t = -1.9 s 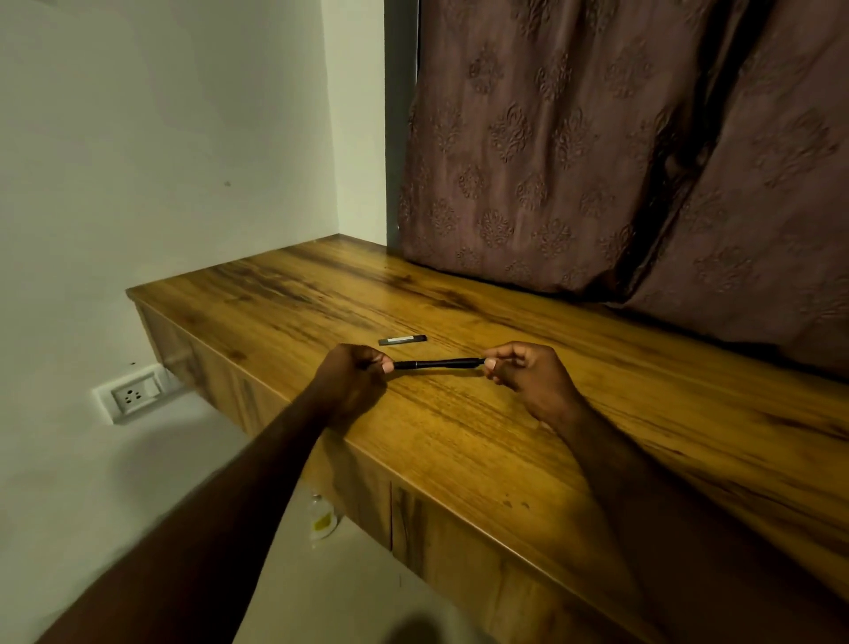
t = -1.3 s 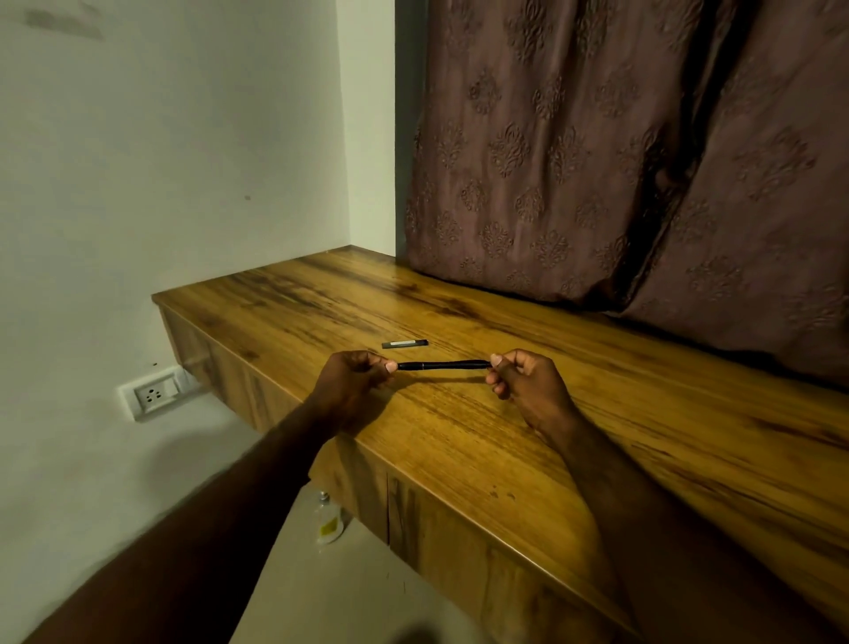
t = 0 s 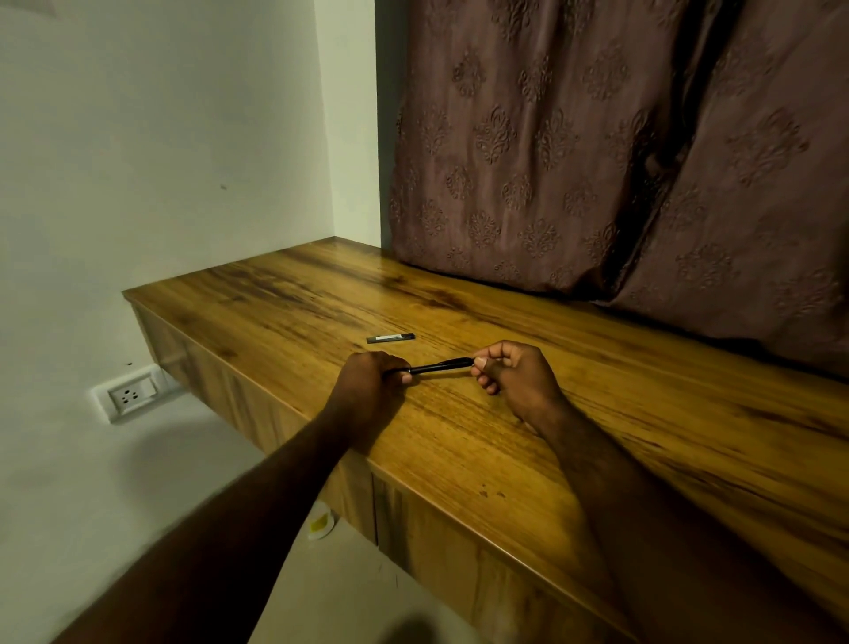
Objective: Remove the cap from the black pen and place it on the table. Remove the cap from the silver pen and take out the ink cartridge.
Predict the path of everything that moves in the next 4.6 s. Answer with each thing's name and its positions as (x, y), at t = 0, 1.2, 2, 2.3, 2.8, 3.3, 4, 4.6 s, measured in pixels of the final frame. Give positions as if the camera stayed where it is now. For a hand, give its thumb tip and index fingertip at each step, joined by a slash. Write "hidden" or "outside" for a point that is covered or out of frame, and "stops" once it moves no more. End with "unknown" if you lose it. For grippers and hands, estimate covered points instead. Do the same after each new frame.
tiny pale eraser plug: hidden (465, 385) (467, 364) (473, 370) (475, 365) (515, 345) (504, 377) (502, 375)
left hand: (412, 371)/(412, 390) (392, 383)/(406, 390) (392, 373)/(403, 373) (395, 375)/(410, 372) (405, 366)/(409, 363) (407, 366)/(403, 386) (397, 385)/(404, 392) (398, 384)/(411, 379)
right hand: (479, 361)/(474, 360) (490, 360)/(483, 344) (479, 376)/(477, 372) (475, 372)/(474, 368) (473, 362)/(469, 369) (515, 343)/(512, 347) (505, 377)/(503, 381) (503, 374)/(500, 377)

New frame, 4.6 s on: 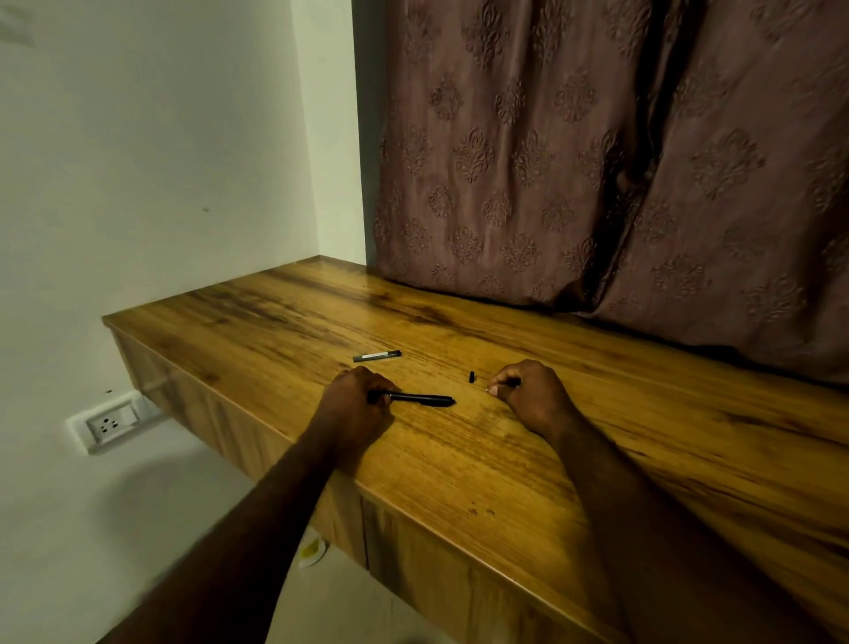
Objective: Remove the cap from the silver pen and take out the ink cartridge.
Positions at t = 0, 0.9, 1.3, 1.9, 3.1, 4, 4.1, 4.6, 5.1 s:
silver pen (slim refill tube): (377, 356) (377, 356) (377, 356) (369, 348) (446, 400) (435, 392) (433, 390) (436, 393) (455, 405)
small square black tube cap: (395, 353) (395, 353) (395, 353) (384, 343) (468, 394) (489, 379) (483, 400) (471, 427) (471, 427)
left hand: (385, 402)/(397, 397) (391, 401)/(392, 409) (349, 364)/(349, 357) (359, 355)/(355, 365) (442, 410)/(440, 397) (433, 398)/(430, 397) (429, 397)/(426, 395) (433, 401)/(433, 398) (447, 414)/(450, 400)
right hand: (490, 388)/(487, 391) (465, 377)/(456, 373) (435, 393)/(427, 388) (447, 377)/(436, 374) (478, 388)/(468, 391) (492, 387)/(485, 378) (484, 405)/(479, 394) (485, 415)/(478, 405) (478, 399)/(471, 404)

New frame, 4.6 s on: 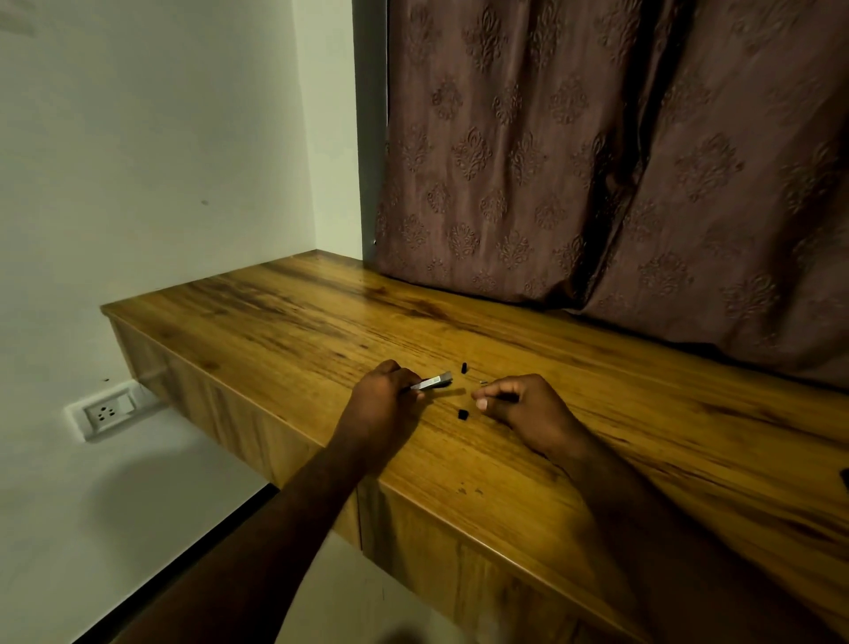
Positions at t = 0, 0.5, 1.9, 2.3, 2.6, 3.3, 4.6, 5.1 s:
silver pen (slim refill tube): (430, 381) (447, 392) (456, 388) (457, 392) (454, 388) stops
left hand: (427, 389)/(427, 387) (440, 401)/(443, 388) (431, 401)/(443, 382) (435, 405)/(447, 382) (444, 399)/(446, 388) (441, 396)/(441, 381) (436, 392)/(442, 380) (445, 391)/(441, 388)
right hand: (476, 403)/(470, 394) (470, 387)/(464, 392) (479, 376)/(471, 385) (493, 353)/(470, 386) (497, 359)/(476, 383) (502, 396)/(485, 378) (498, 382)/(483, 378) (500, 379)/(488, 373)

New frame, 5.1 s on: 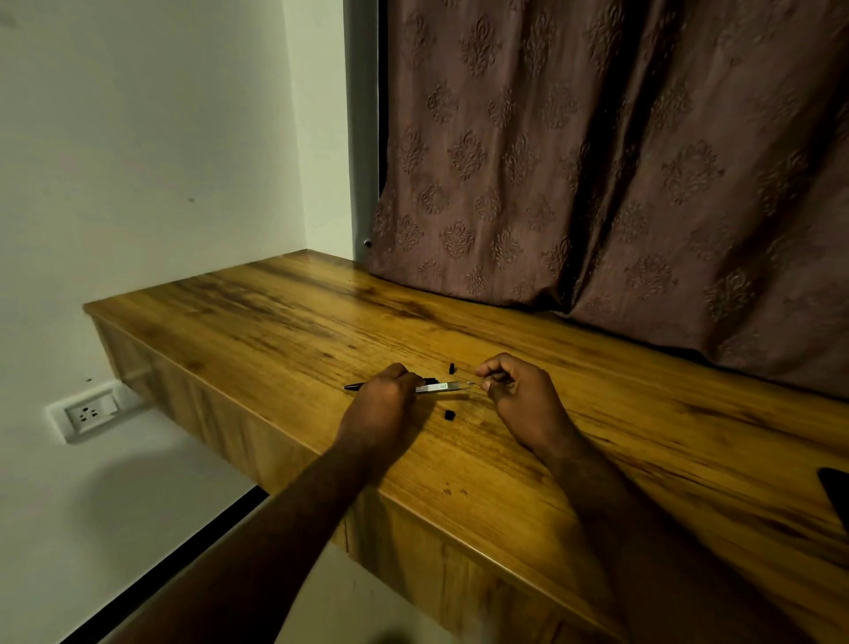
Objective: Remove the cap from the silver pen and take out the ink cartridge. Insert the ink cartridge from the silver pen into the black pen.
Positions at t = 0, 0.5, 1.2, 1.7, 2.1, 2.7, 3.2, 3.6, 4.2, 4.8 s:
silver pen (slim refill tube): (436, 386) (436, 387) (440, 388) (435, 383) (436, 383) (435, 378) (405, 357) (401, 357) (411, 366) (414, 368)
left hand: (432, 391)/(428, 389) (430, 393)/(428, 387) (429, 392)/(431, 385) (431, 390)/(429, 386) (434, 389)/(429, 386) (431, 385)/(426, 385) (390, 378)/(399, 372) (395, 378)/(396, 371) (409, 388)/(411, 385) (411, 391)/(411, 390)
right hand: (487, 380)/(474, 374) (486, 380)/(474, 373) (482, 375)/(466, 363) (483, 381)/(481, 380) (483, 381)/(481, 384) (500, 363)/(500, 378) (511, 365)/(513, 381) (492, 398)/(493, 405) (478, 374)/(485, 386) (476, 376)/(483, 386)

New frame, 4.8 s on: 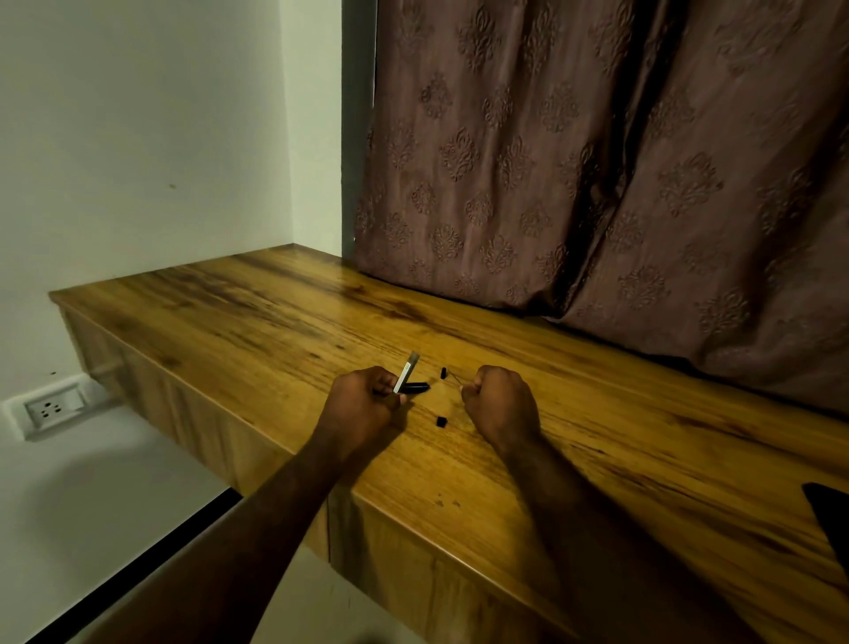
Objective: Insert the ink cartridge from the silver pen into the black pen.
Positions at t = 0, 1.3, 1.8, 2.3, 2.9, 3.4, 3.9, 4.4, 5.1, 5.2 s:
silver pen (slim refill tube): (406, 372) (415, 384) (431, 387) (437, 391) (435, 390) (435, 391) (433, 379) (430, 379) (335, 352) (341, 350)
small square black tube cap: (440, 421) hidden (468, 380) (462, 380) (461, 385) (459, 388) (453, 370) (446, 369) (352, 350) (357, 349)
left hand: (402, 396)/(403, 395) (402, 400)/(405, 397) (417, 402)/(421, 391) (428, 404)/(431, 382) (423, 399)/(424, 388) (424, 398)/(428, 387) (418, 392)/(418, 387) (416, 390)/(417, 385) (322, 357)/(324, 355) (328, 353)/(328, 350)
right hand: (468, 382)/(475, 392) (452, 403)/(453, 399) (471, 381)/(465, 371) (465, 385)/(460, 373) (464, 389)/(455, 378) (465, 390)/(454, 377) (469, 387)/(457, 363) (463, 393)/(457, 364) (442, 400)/(432, 400) (441, 398)/(430, 400)

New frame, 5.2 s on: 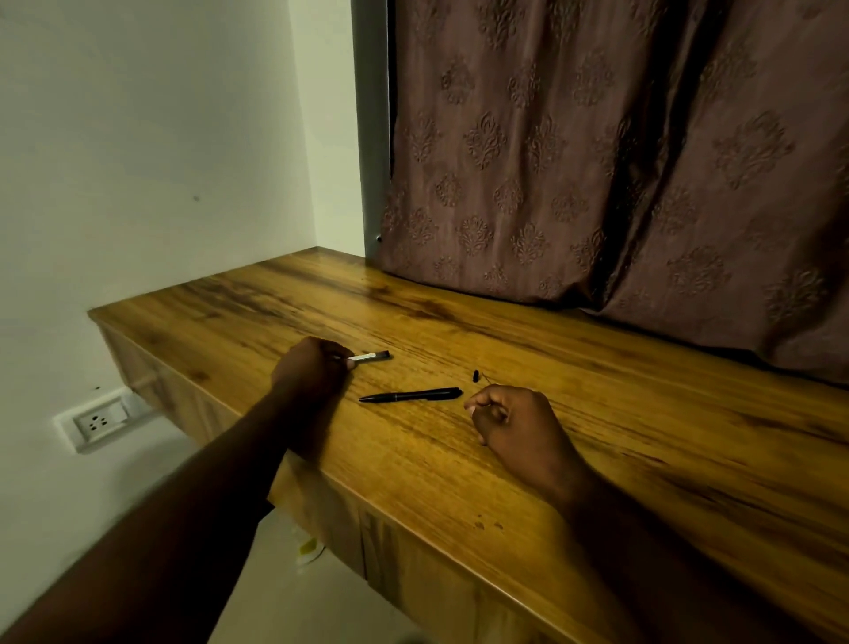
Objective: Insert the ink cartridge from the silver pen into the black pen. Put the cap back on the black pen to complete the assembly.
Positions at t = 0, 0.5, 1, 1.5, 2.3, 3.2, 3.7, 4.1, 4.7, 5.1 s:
black pen (mechanical pencil): (411, 396) (411, 396) (411, 396) (411, 396) (411, 396) (411, 396) (427, 390) (434, 376) stops
left hand: (354, 360)/(354, 356) (330, 344)/(330, 362) (429, 403)/(412, 379) (445, 401)/(434, 380) (422, 367)/(423, 368) (438, 385)/(435, 374) (434, 389)/(430, 384) (445, 384)/(434, 377) stops
right hand: (475, 406)/(462, 409) (491, 368)/(494, 396) (508, 387)/(512, 394) (498, 382)/(506, 380) (464, 379)/(466, 384) (468, 381)/(470, 380) (500, 358)/(502, 359) (495, 357)/(492, 354) (489, 360)/(487, 358) (484, 363)/(482, 361)

